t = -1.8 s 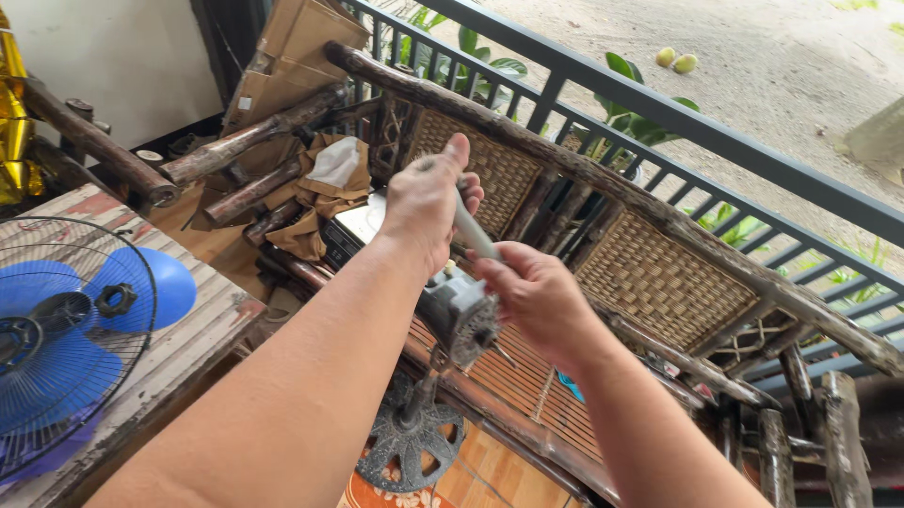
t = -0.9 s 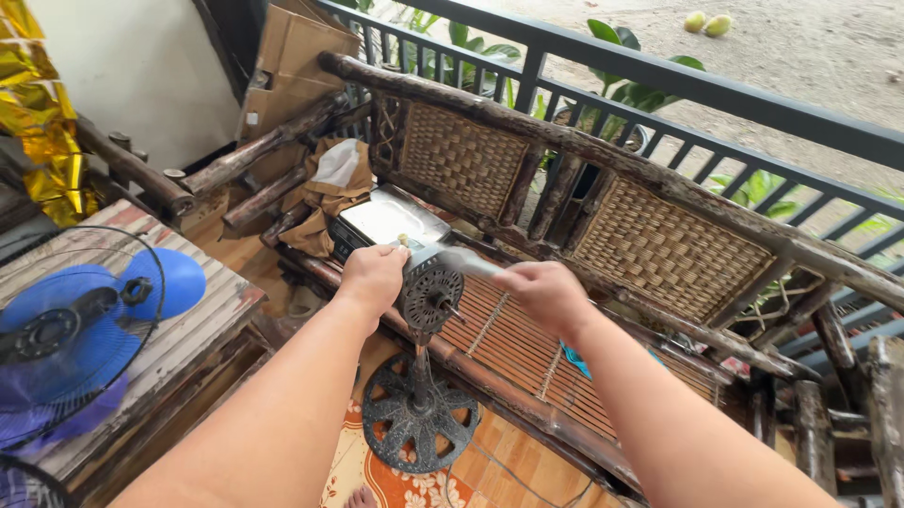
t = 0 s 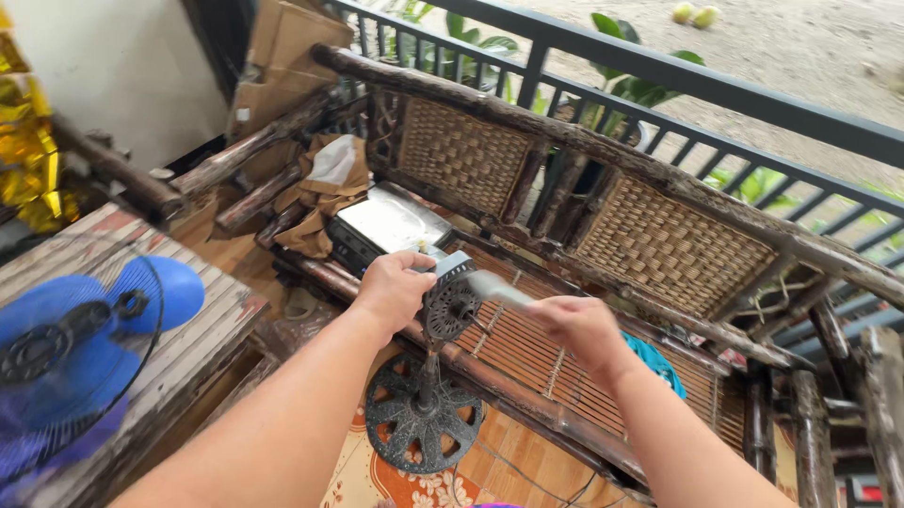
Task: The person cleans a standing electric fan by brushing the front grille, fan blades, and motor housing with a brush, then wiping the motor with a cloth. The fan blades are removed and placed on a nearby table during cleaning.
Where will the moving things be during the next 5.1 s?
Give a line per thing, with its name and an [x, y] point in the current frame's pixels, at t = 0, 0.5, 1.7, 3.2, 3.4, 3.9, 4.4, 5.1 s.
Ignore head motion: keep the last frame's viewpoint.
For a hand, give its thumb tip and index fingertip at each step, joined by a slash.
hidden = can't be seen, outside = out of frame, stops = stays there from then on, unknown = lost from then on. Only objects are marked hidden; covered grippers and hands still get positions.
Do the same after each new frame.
grey scrub brush: [503, 294] [504, 306] [492, 311] [508, 270] [508, 273] [455, 262] [557, 279] [591, 303]
black standing fan body: [445, 301] [439, 294] [438, 287] [449, 291] [441, 289] [423, 270] [438, 270] [457, 288]
left hand: [437, 277]/[439, 266] [433, 273]/[436, 260] [436, 271]/[440, 258] [483, 340]/[485, 316] [480, 340]/[485, 321] [471, 319]/[460, 297] [470, 321]/[462, 288] [471, 311]/[476, 286]
right hand: [532, 308]/[524, 312] [525, 311]/[525, 322] [514, 318]/[501, 337] [502, 294]/[512, 320] [501, 299]/[500, 318] [478, 268]/[495, 287] [558, 296]/[570, 315] [605, 333]/[599, 355]

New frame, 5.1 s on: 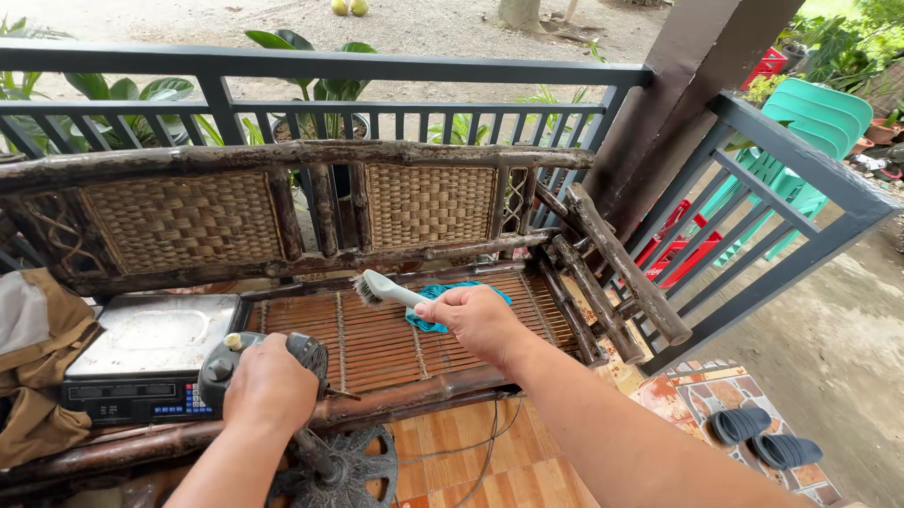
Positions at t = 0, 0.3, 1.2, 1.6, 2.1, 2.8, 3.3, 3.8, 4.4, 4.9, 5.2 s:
grey scrub brush: [395, 292] [420, 283] [396, 297] [324, 315] [280, 303] [275, 302] [303, 314] [289, 344] [313, 348] [306, 278] [321, 239]
black standing fan body: [263, 364] [326, 356] [356, 388] [347, 386] [218, 411] [254, 396] [282, 384] [328, 394] [339, 387] stops
left hand: [297, 371]/[288, 344] [307, 358]/[339, 334] [334, 393]/[330, 365] [316, 395]/[294, 358] [141, 407]/[93, 395] [188, 398]/[141, 388] [220, 385]/[172, 369] [277, 392]/[226, 371] [297, 387]/[242, 362] [320, 295]/[315, 302] [356, 227]/[384, 247]
right hand: [419, 309]/[427, 328] [443, 304]/[447, 320] [421, 310]/[423, 330] [351, 321]/[357, 345] [320, 302]/[326, 325] [308, 299]/[315, 302] [330, 307]/[337, 315] [310, 332]/[338, 348] [331, 342]/[374, 345] [345, 290]/[350, 314] [382, 244]/[362, 266]

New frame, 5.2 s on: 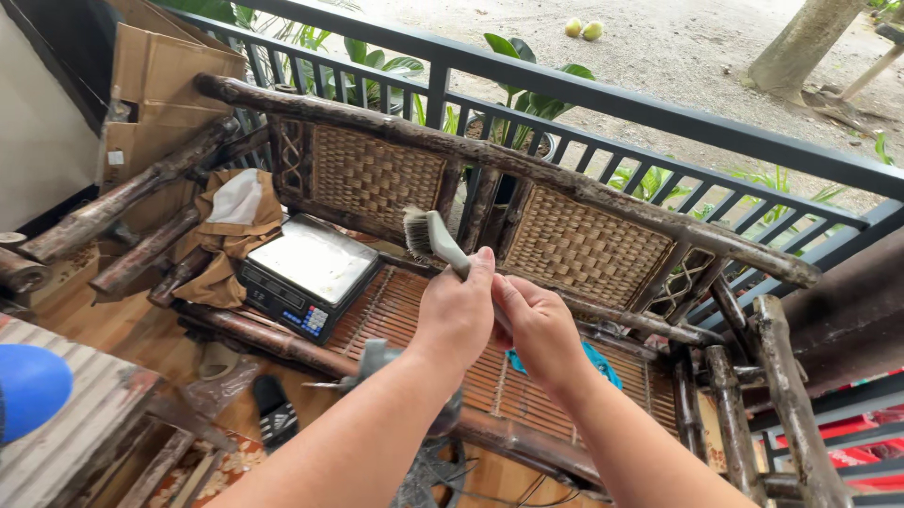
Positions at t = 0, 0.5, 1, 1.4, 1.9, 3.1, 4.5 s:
grey scrub brush: [449, 250] [538, 268] [506, 338] [513, 335] [549, 266] [365, 352] [333, 374]
black standing fan body: [403, 388] [403, 388] [403, 388] [403, 388] [403, 388] [425, 395] [391, 406]
teal cloth: [596, 364] [596, 364] [596, 364] [571, 307] [682, 280] [413, 350] [341, 386]
left hand: [485, 253]/[502, 283] [558, 275]/[548, 274] [523, 338]/[514, 339] [530, 337]/[525, 345] [563, 281]/[552, 290] [385, 364]/[381, 367] [372, 397]/[375, 389]
right hand: [501, 280]/[474, 291] [574, 355]/[578, 340] [566, 405]/[565, 401] [585, 309]/[584, 319] [584, 265]/[587, 266] [418, 331]/[417, 322] [357, 352]/[357, 333]

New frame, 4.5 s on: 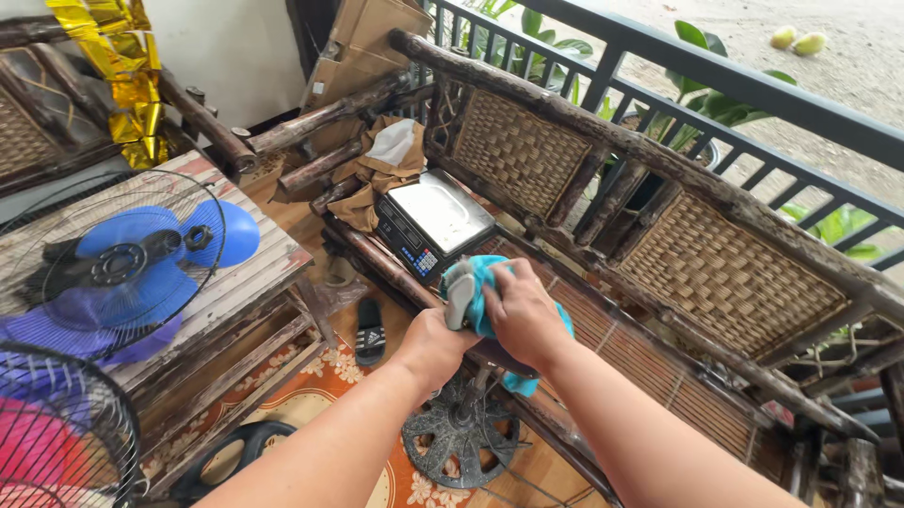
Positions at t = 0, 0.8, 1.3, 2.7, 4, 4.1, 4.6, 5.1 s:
grey scrub brush: [459, 299] [520, 275] [515, 250] [520, 240] [519, 245] [514, 244] [502, 221] [503, 228]
black standing fan body: [494, 350] [530, 333] [509, 315] [511, 297] [493, 297] [494, 294] [495, 278] [491, 289]
teal cloth: [494, 289] [595, 347] [566, 300] [478, 306] [451, 253] [478, 266] [438, 303] [433, 308]
left hand: [486, 331]/[489, 327] [513, 294]/[498, 261] [506, 274]/[492, 239] [499, 258]/[488, 249] [494, 260]/[483, 250] [493, 259]/[483, 251] [483, 241]/[473, 232] [471, 248]/[471, 245]
right hand: [484, 289]/[489, 273] [560, 312]/[570, 303] [523, 292]/[535, 254] [587, 361]/[581, 338] [522, 278]/[527, 275] [556, 270]/[558, 270] [486, 327]/[495, 312] [476, 335]/[485, 322]

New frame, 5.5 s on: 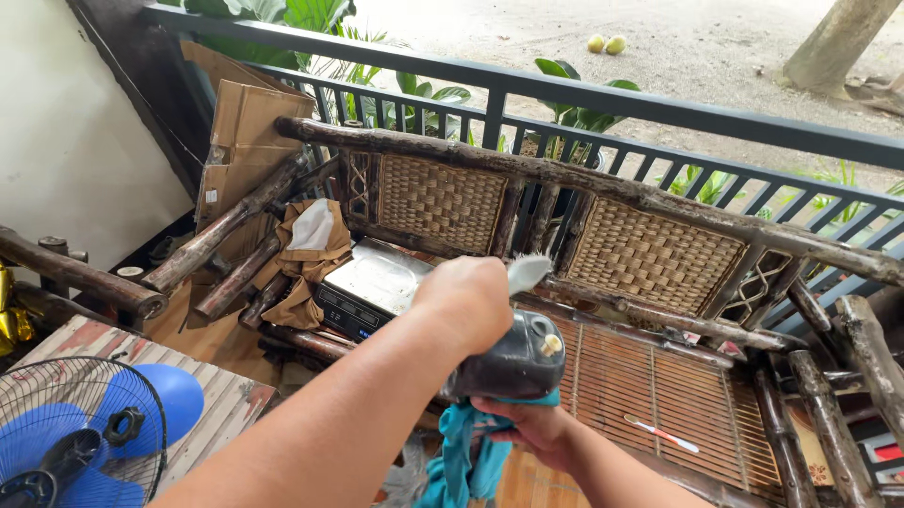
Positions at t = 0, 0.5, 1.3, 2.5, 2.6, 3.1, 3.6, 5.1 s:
grey scrub brush: [523, 275] [454, 37] [624, 58] [538, 164] [545, 183] [545, 202] [630, 172] [655, 219]
black standing fan body: [511, 360] [560, 138] [676, 100] [641, 130] [648, 133] stops
teal cloth: [469, 449] [507, 294] [616, 233] [622, 307] [596, 334] [537, 356] [592, 369] [625, 354]
left hand: [495, 308]/[491, 298] [483, 63]/[471, 67] [629, 95]/[620, 89] [576, 165]/[564, 199] [583, 187]/[574, 219] [568, 222]/[565, 255] [625, 215]/[618, 257] [593, 285]/[605, 271]
right hand: [477, 402]/[470, 390] [519, 219]/[515, 199] [630, 160]/[623, 143] [606, 270]/[577, 232] [580, 282]/[559, 254] [524, 275]/[514, 278] [577, 246]/[560, 258] [664, 258]/[648, 256]

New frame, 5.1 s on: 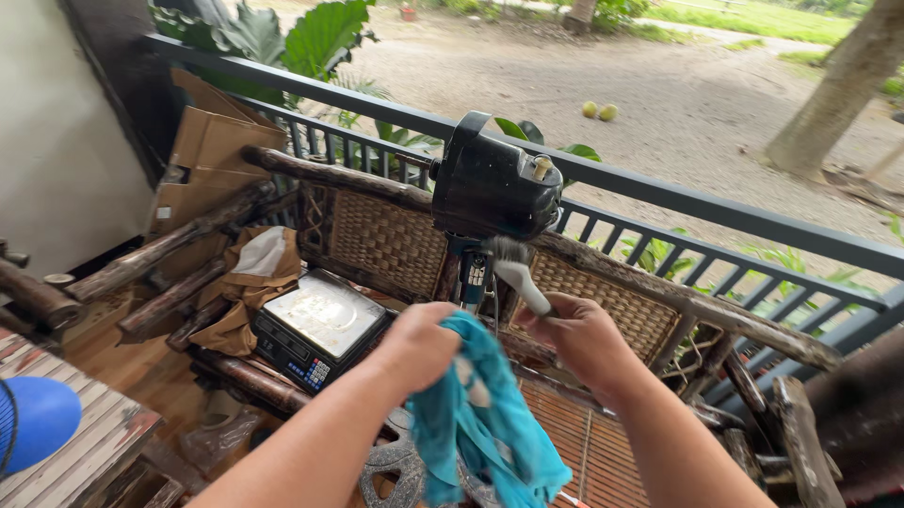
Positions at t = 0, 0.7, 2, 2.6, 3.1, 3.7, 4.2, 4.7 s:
grey scrub brush: [523, 282] [499, 260] [513, 260] [543, 266] [517, 306] [546, 276] [574, 300] [526, 281]
black standing fan body: [494, 195] [518, 200] [516, 191] [517, 193] [520, 201] [511, 201] [517, 204] [518, 200]
teal cloth: [477, 416] [444, 340] [428, 361] [424, 361] stops
left hand: [454, 341]/[478, 327] [514, 287]/[480, 256] [511, 282]/[499, 271] [509, 281]/[500, 271] [499, 288]/[500, 270] [504, 291]/[493, 284] [502, 293]/[490, 281] [505, 288]/[497, 274]
right hand: [525, 321]/[514, 318] [513, 280]/[530, 276] [522, 281]/[538, 275] [548, 290]/[559, 292] [542, 317]/[541, 331] [556, 301]/[568, 312] [567, 305]/[588, 312] [554, 305]/[566, 303]

